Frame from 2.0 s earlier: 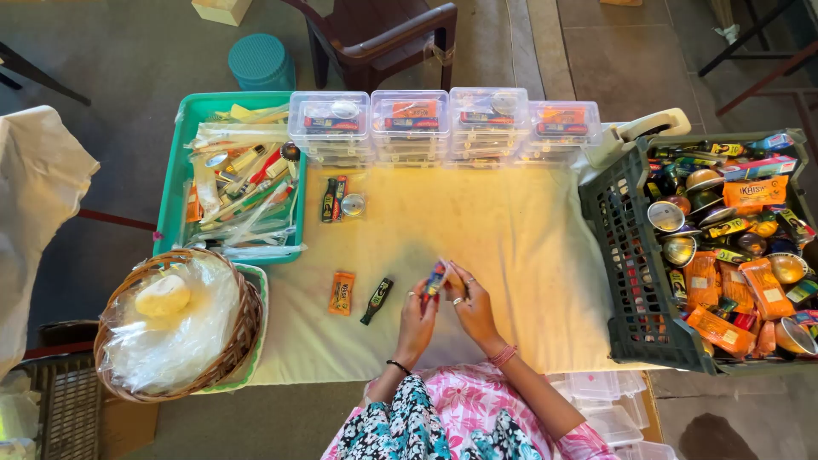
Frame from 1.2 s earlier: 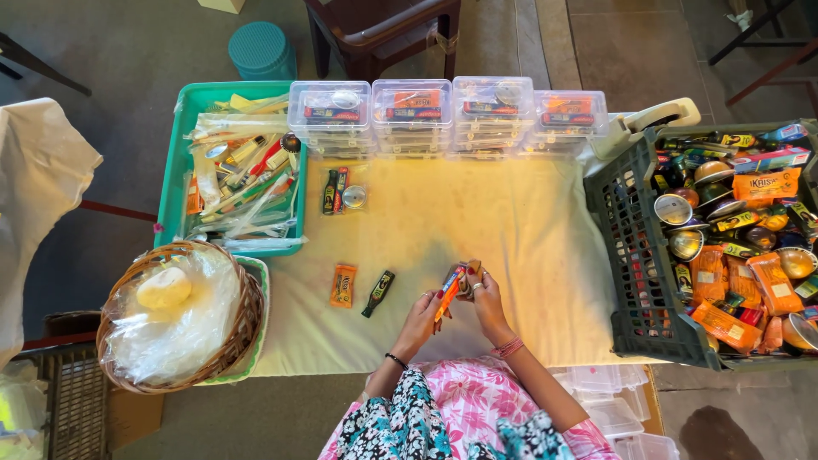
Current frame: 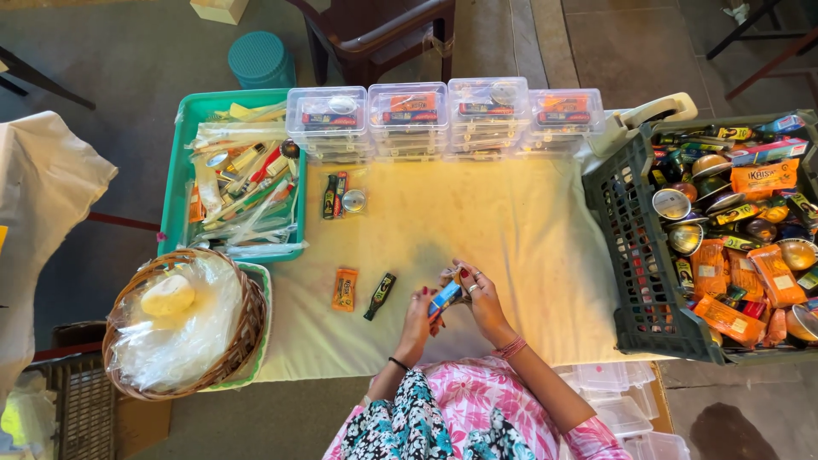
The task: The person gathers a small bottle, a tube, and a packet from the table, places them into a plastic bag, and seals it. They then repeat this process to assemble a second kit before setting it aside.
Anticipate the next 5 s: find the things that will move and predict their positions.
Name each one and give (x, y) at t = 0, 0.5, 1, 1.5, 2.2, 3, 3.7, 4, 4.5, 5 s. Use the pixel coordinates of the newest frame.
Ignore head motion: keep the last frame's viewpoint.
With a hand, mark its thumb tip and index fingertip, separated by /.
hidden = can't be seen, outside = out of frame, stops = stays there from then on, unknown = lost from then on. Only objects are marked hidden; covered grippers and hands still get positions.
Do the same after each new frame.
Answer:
small blue and red toothpaste box: (445, 299) (433, 306) (542, 252) (540, 262) stops
small dark green bottle with yellow label: (380, 296) (380, 296) (381, 294) (427, 291) (437, 305) (426, 290) (431, 291) (432, 291) (430, 290) (433, 306)
small brownish wiping cloth: (454, 275) (463, 294) (535, 270) (431, 285) (445, 301) (444, 302) (431, 287) (431, 288) (432, 286) (444, 275)
left hand: (424, 290)/(435, 294) (408, 291)/(420, 293) (394, 308)/(374, 288) (418, 293)/(432, 301) (428, 285)/(443, 315) (426, 290)/(440, 294) (440, 310)/(442, 298) (441, 309)/(438, 297) (444, 306)/(438, 293) (441, 308)/(435, 306)
right hand: (466, 271)/(452, 262) (453, 297)/(451, 293) (532, 272)/(536, 258) (435, 299)/(428, 281) (446, 296)/(443, 284) (444, 299)/(442, 290) (452, 315)/(426, 301) (460, 311)/(432, 296) (448, 318)/(421, 309) (453, 306)/(427, 293)

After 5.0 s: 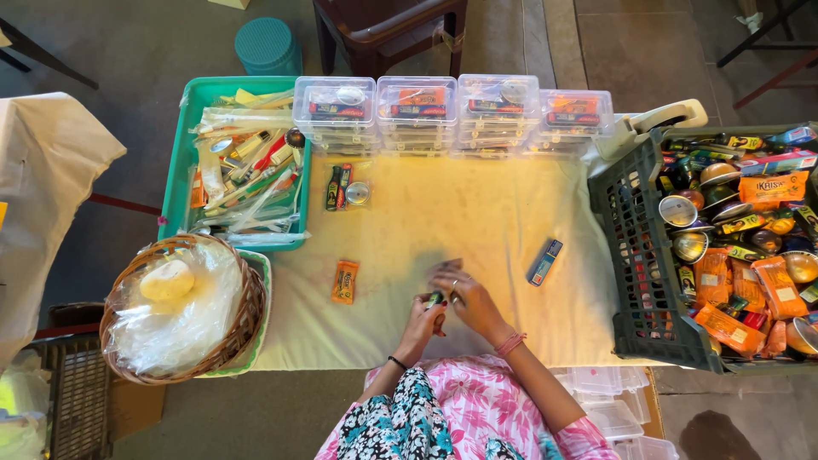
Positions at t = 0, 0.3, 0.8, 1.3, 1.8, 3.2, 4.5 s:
small dark green bottle with yellow label: (433, 302) (430, 285) (427, 306) (438, 290) (427, 289) (447, 302) (435, 311)
small brownish wiping cloth: (446, 271) (428, 279) (438, 268) (455, 278) (432, 288) (459, 282) (431, 275)
left hand: (441, 304)/(434, 302) (420, 290)/(432, 303) (416, 292)/(430, 300) (425, 294)/(434, 302) (421, 288)/(436, 290) (436, 296)/(446, 312) (416, 289)/(445, 310)
right hand: (453, 302)/(429, 289) (451, 309)/(424, 289) (446, 305)/(420, 284) (459, 284)/(456, 262) (435, 309)/(425, 295) (457, 279)/(469, 259) (439, 307)/(436, 292)

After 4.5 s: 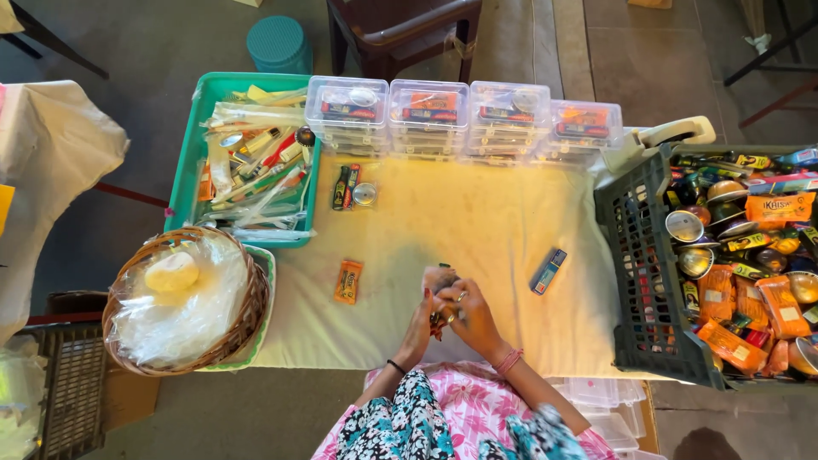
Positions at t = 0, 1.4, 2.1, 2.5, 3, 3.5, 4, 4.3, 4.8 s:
small dark green bottle with yellow label: (438, 314) (439, 312) (418, 286) (440, 296) (443, 300) (443, 308) (445, 292) (439, 307) (437, 317)
small brownish wiping cloth: (438, 279) (454, 287) (446, 285) (462, 281) (456, 275) (448, 288) (427, 303) (442, 298) (435, 302)
left hand: (421, 291)/(449, 314) (435, 300)/(447, 303) (418, 293)/(420, 288) (427, 295)/(433, 285) (446, 312)/(443, 287) (447, 321)/(442, 290) (435, 310)/(428, 287) (433, 306)/(433, 293) (427, 305)/(439, 308)
right hand: (444, 311)/(442, 296) (458, 295)/(455, 277) (451, 301)/(445, 289) (466, 287)/(464, 274) (460, 294)/(456, 276) (463, 293)/(456, 280) (439, 313)/(431, 302) (453, 301)/(446, 294) (446, 307)/(439, 294)

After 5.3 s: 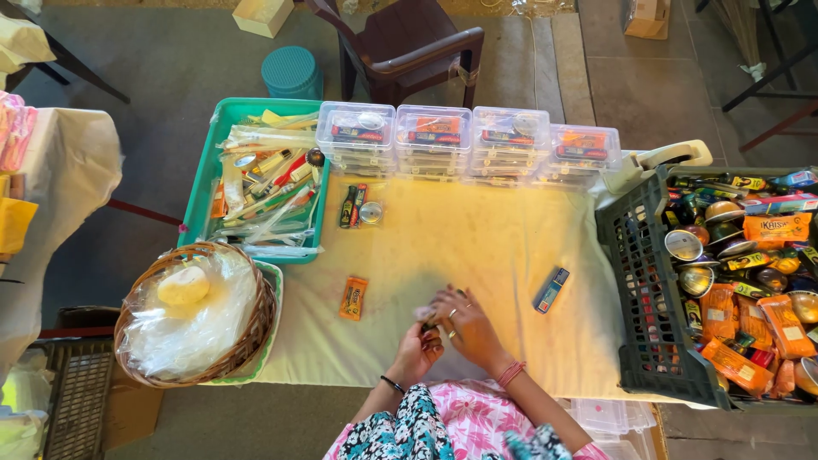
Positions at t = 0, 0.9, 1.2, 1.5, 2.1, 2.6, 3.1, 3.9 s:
small brownish wiping cloth: (427, 313) (443, 294) (450, 306) (436, 310) (436, 314) (429, 313) (431, 310) (462, 309)
left hand: (420, 317)/(428, 322) (452, 333)/(447, 329) (442, 328)/(444, 324) (442, 330)/(449, 322) (436, 326)/(443, 317) (440, 330)/(441, 323) (435, 325)/(437, 313) (428, 316)/(435, 313)
right hand: (439, 322)/(430, 311) (456, 311)/(445, 298) (449, 315)/(438, 306) (442, 327)/(433, 318) (447, 314)/(442, 307) (444, 329)/(429, 317) (444, 318)/(435, 310) (471, 300)/(469, 306)

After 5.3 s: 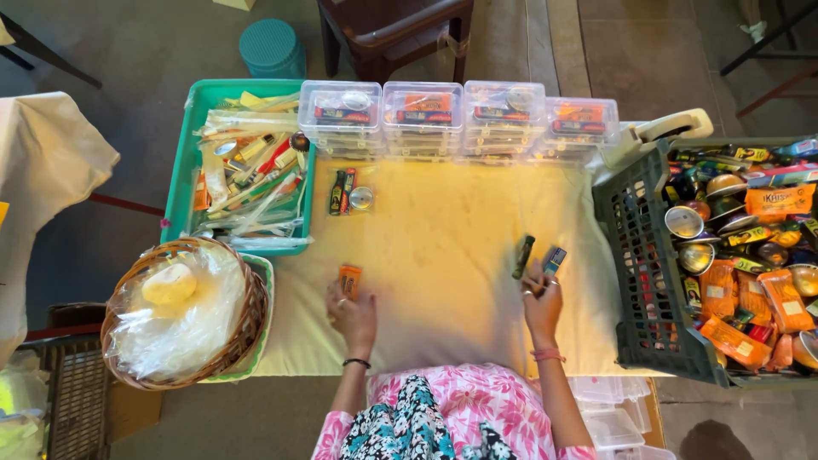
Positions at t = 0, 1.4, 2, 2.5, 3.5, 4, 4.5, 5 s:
small orange packet: (349, 282) (417, 308) (419, 304) (418, 310) (428, 286) (437, 285) (420, 296) (414, 295)
small brownish wiping cloth: (534, 276) (427, 281) (428, 284) (428, 281) (416, 287) (442, 297) (445, 270) (414, 287)
left hand: (372, 294)/(336, 282) (427, 317)/(433, 305) (420, 306)/(423, 298) (414, 305)/(424, 299) (412, 292)/(424, 293) (417, 284)/(419, 282) (422, 298)/(427, 293) (422, 315)/(428, 301)
right hand: (524, 287)/(535, 278) (436, 312)/(423, 282) (442, 309)/(430, 280) (436, 315)/(428, 284) (430, 324)/(415, 303) (443, 299)/(441, 288) (445, 297)/(446, 294) (416, 313)/(412, 306)

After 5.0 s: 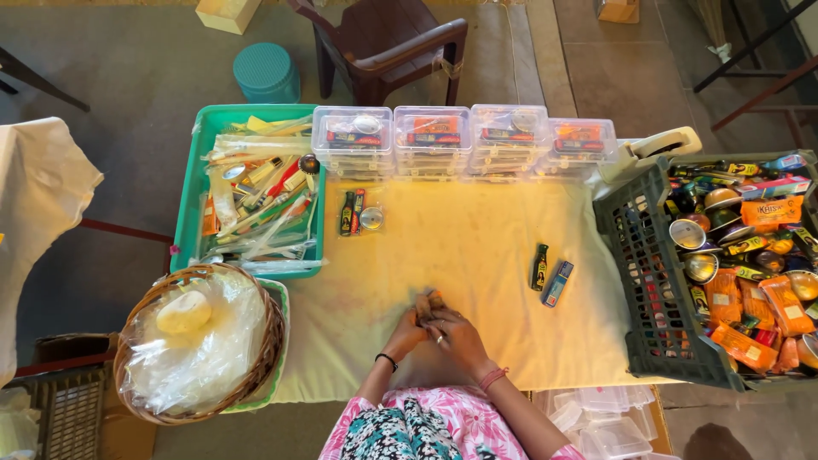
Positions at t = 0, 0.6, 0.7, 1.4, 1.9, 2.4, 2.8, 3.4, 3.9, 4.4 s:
small orange packet: (428, 310) (436, 342) (438, 341) (429, 318) (420, 308) (428, 316) (439, 316) (425, 321) (425, 321) (428, 310)
small brownish wiping cloth: (426, 302) (443, 318) (446, 317) (449, 319) (444, 309) (448, 310) (471, 293) (433, 301) (436, 303) (440, 303)
left hand: (432, 330)/(438, 315) (442, 336)/(439, 339) (442, 330)/(445, 333) (434, 319)/(434, 306) (424, 304)/(420, 301) (435, 312)/(426, 309) (430, 313)/(433, 312) (425, 319)/(429, 309) (425, 318)/(429, 306) (422, 314)/(428, 302)
right hand: (430, 328)/(425, 321) (452, 315)/(451, 316) (454, 314)/(454, 318) (456, 316)/(450, 316) (451, 316)/(452, 300) (452, 320)/(448, 323) (473, 304)/(476, 294) (440, 329)/(430, 307) (446, 323)/(435, 306) (451, 314)/(443, 301)

